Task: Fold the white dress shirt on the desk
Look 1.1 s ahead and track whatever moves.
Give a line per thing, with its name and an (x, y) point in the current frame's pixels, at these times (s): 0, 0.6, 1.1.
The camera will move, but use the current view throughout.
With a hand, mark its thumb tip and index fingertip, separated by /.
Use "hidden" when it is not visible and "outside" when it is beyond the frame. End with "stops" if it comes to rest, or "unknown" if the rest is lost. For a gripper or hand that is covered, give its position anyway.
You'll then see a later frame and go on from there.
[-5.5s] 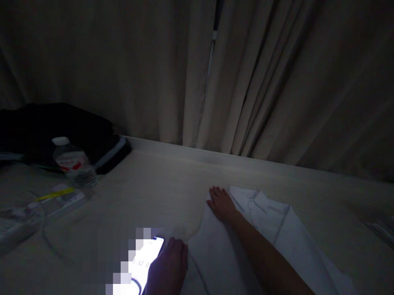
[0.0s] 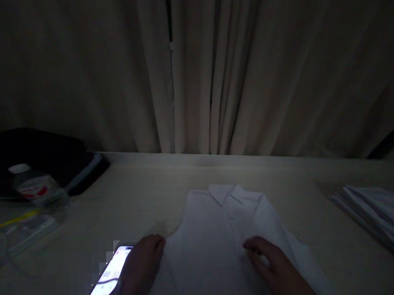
left hand: (164, 241)/(165, 247) (174, 267)/(172, 248) (176, 271)/(172, 250)
right hand: (240, 241)/(232, 236) (184, 208)/(187, 197) (184, 207)/(188, 194)

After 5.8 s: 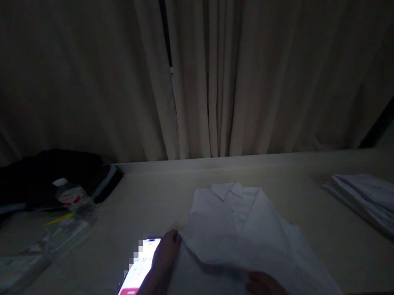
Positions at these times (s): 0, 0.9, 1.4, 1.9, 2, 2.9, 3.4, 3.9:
white collared dress shirt: (237, 245) (230, 232) (230, 229) (228, 230) (228, 231) (226, 229) (231, 230) (231, 230)
left hand: (179, 235)/(181, 237) (176, 234)/(181, 238) (179, 243)/(183, 237) (179, 243)/(183, 238) (180, 242)/(183, 238) (173, 245)/(178, 235) (209, 252)/(200, 232) (213, 263)/(202, 235)

